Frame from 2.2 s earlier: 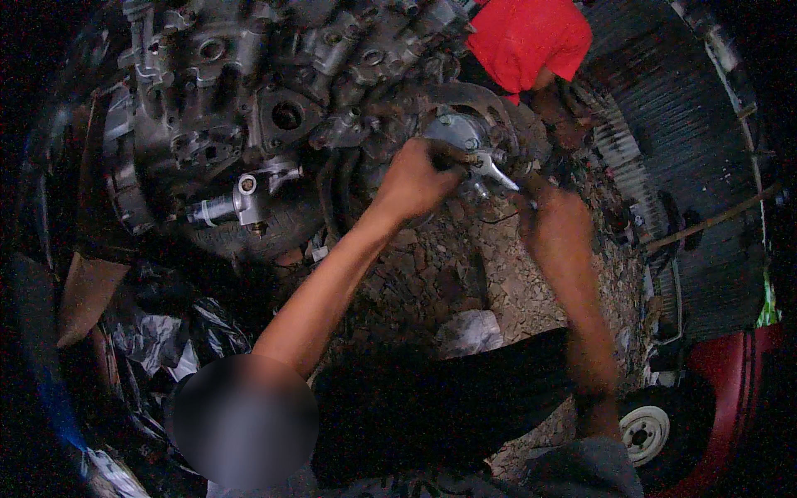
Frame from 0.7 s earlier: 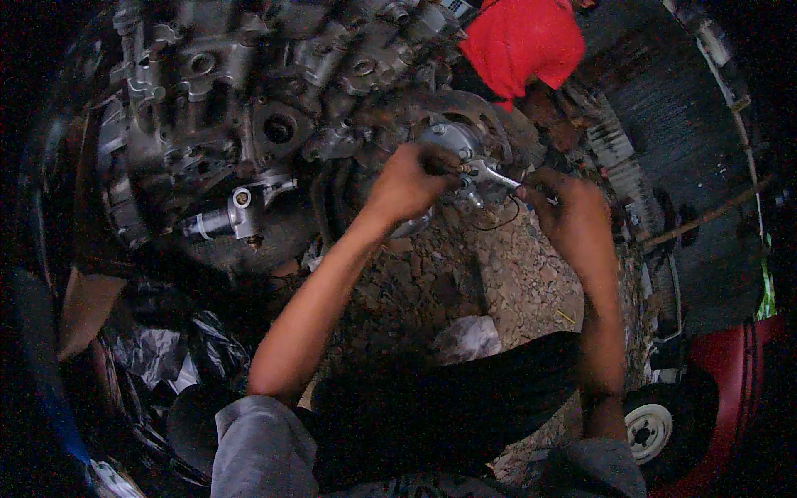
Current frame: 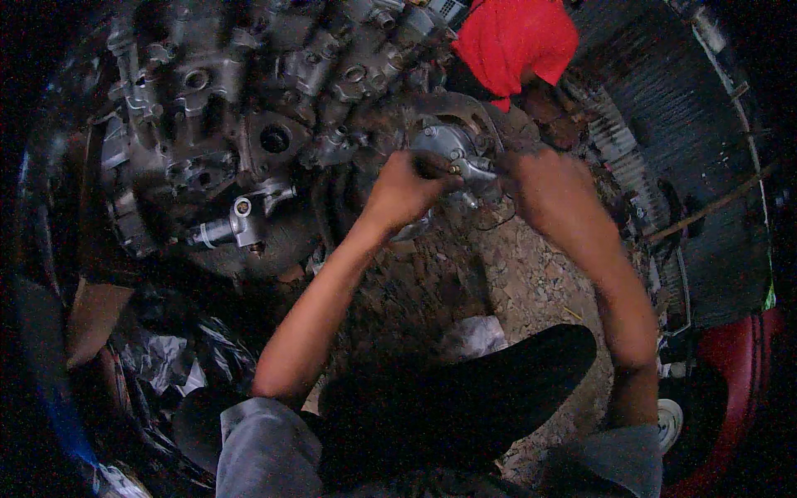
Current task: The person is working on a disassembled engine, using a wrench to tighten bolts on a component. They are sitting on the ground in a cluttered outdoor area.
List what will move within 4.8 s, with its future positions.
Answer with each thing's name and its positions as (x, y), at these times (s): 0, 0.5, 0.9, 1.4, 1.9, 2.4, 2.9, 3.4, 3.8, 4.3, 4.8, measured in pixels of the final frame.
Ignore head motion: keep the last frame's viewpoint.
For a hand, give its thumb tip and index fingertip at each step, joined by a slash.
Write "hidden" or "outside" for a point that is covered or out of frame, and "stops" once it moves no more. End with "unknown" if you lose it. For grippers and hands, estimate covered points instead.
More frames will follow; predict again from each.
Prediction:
shiny silver combination wrench: (496, 176) (445, 248) (515, 195) (505, 184) (489, 187) (445, 224) (509, 197) (512, 185) (499, 164) (484, 180) (464, 218)
left hand: (455, 179)/(444, 173) (461, 178)/(446, 167) (458, 172)/(440, 170) (455, 172)/(440, 171) (452, 169)/(438, 168) (447, 170)/(425, 164) (455, 170)/(434, 172) (456, 173)/(436, 169) (455, 166)/(434, 169) (449, 169)/(429, 172) (456, 171)/(438, 166)
right hand: (512, 184)/(517, 171) (447, 257)/(451, 247) (531, 215)/(530, 200) (522, 194)/(525, 182) (497, 202)/(499, 189) (438, 226)/(447, 222) (528, 229)/(532, 205) (526, 197)/(526, 181) (519, 181)/(513, 166) (499, 209)/(494, 182) (458, 238)/(482, 220)

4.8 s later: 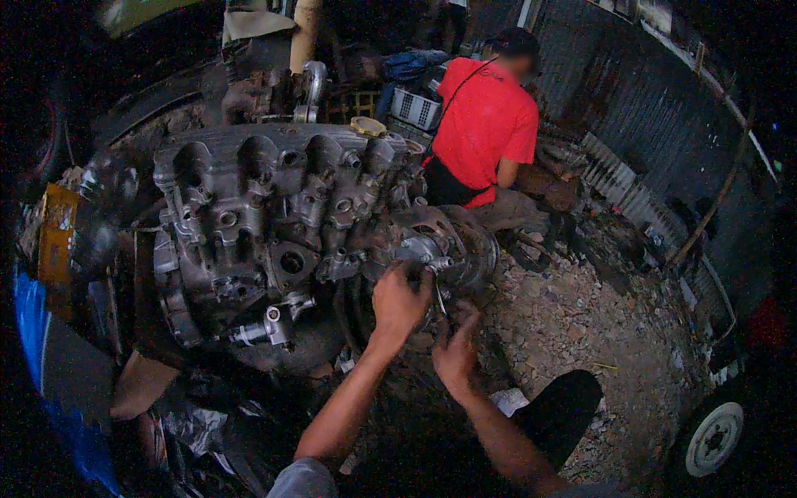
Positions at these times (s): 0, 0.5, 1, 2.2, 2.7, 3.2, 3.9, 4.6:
shiny silver combination wrench: (443, 306) (438, 304) (466, 292) (459, 290) (459, 295) (462, 297) (471, 308) (463, 311)
left hand: (427, 270)/(415, 269) (423, 268)/(412, 266) (417, 276)/(415, 270) (432, 284)/(420, 278) (443, 281)/(422, 278) (449, 281)/(408, 260) (447, 310)/(450, 283) (448, 305)/(441, 288)
right hand: (441, 323)/(459, 305) (441, 325)/(451, 305) (481, 312)/(487, 297) (469, 304)/(477, 295) (467, 309)/(475, 302) (475, 314)/(476, 300) (477, 333)/(484, 319) (470, 335)/(475, 318)

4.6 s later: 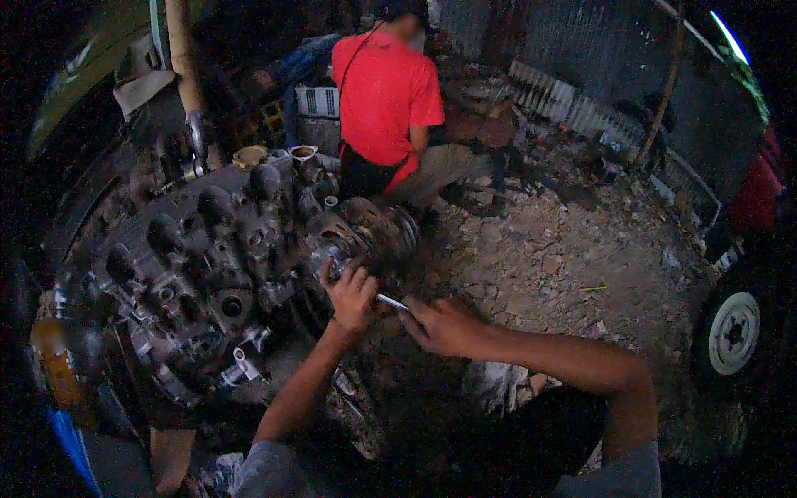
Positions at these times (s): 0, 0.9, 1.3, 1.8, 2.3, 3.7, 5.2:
larger dull steel wrench: hidden (434, 387) (429, 363) (421, 329) (454, 221) (441, 215) (417, 289)
left hand: (384, 296)/(369, 282) (369, 285)/(368, 280) (368, 290)/(363, 280) (376, 303)/(365, 287) (372, 294)/(366, 288) (370, 286)/(364, 284) (382, 280)/(371, 282)
right hand: (404, 324)/(406, 305) (442, 372)/(438, 367) (466, 385)/(464, 379) (441, 327)/(441, 319) (463, 241)/(466, 232) (429, 262)/(425, 248) (433, 289)/(428, 271)

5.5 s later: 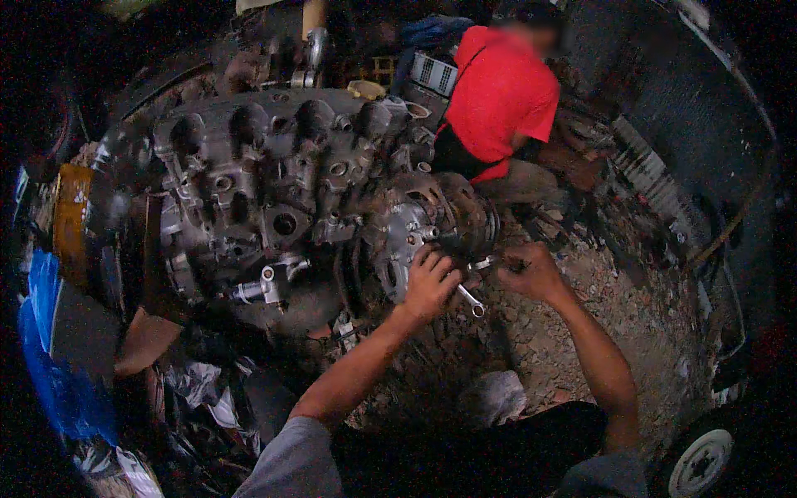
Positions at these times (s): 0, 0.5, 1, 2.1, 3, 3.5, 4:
shiny silver combination wrench: (458, 288) (460, 286) (450, 302) (460, 296) (457, 290) (461, 304) (453, 266)
larger dull steel wrench: (502, 260) (497, 253) (472, 271) (475, 307) (471, 309) (457, 326) (487, 277)
left hand: (457, 287)/(456, 273) (473, 277)/(460, 268) (447, 294)/(457, 270) (439, 292)/(454, 272) (415, 261)/(415, 202) (415, 258)/(420, 242) (408, 252)/(405, 222)
right hand: (499, 273)/(501, 257) (496, 252)/(504, 243) (461, 258)/(463, 260) (474, 328)/(485, 325) (454, 320)/(463, 325) (438, 347)/(449, 340) (478, 293)/(490, 295)

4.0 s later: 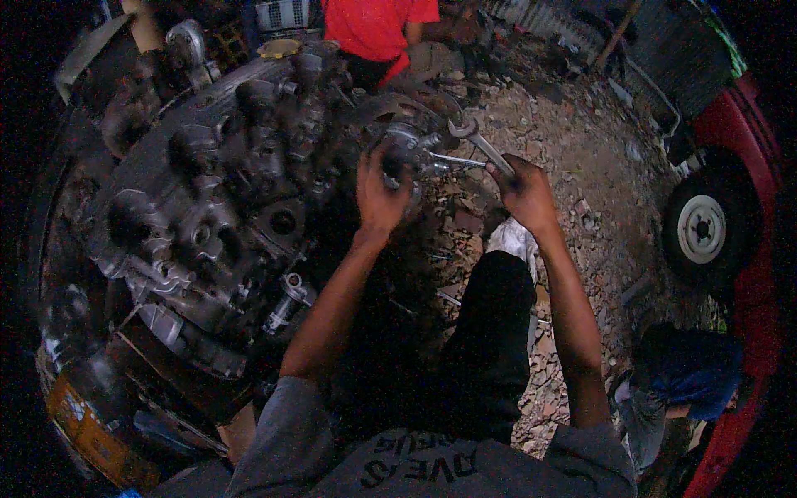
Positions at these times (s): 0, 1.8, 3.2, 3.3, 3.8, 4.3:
shiny silver combination wrench: (458, 159) (475, 172) (484, 176) (501, 180) (486, 178) (483, 181)
larger dull steel wrench: (492, 153) (489, 165) (577, 139) (540, 195) (503, 193) (520, 177)
left hand: (408, 171)/(389, 147) (475, 178)/(476, 163) (468, 173)/(477, 163) stops
right hand: (495, 169)/(501, 166) (489, 179)/(496, 173) (534, 202)/(548, 184) (514, 223)/(523, 211) (516, 221)/(516, 213) (519, 217)/(524, 205)

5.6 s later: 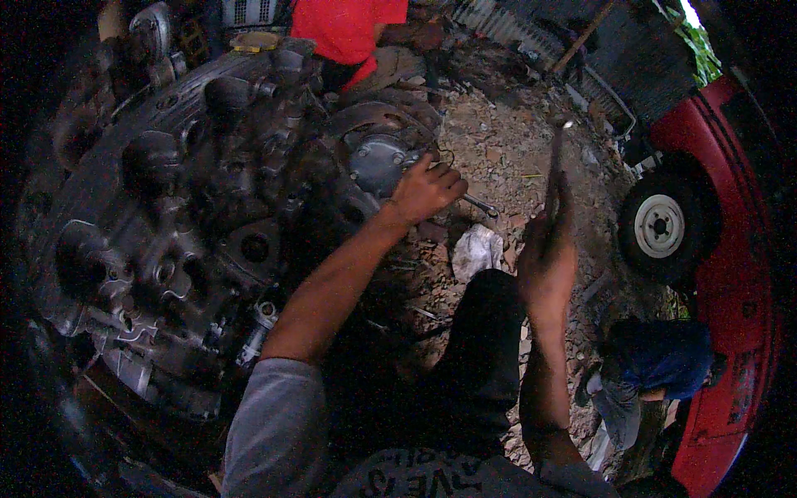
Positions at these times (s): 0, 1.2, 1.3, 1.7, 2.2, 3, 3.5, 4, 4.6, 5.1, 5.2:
shiny silver combination wrench: (464, 197) (463, 199) (465, 199) (460, 198) (458, 202) (449, 199) stops
larger dull steel wrench: (554, 178) (503, 202) (485, 217) (480, 217) (524, 183) (537, 164) (496, 199) (481, 229) (526, 184) (485, 222) (513, 196)
left hand: (450, 192)/(459, 184) (449, 193)/(458, 185) (451, 193)/(459, 186) (447, 194)/(457, 187) (445, 194)/(454, 185) (431, 193)/(444, 183) stops
right hand: (523, 235)/(533, 201) (493, 249)/(500, 216) (493, 252)/(502, 213) (481, 261)/(489, 223) (515, 235)/(531, 195) (507, 238)/(539, 194) (475, 258)/(485, 232) (474, 270)/(480, 234) (487, 261)/(503, 221) (491, 252)/(498, 217) (505, 245)/(517, 206)

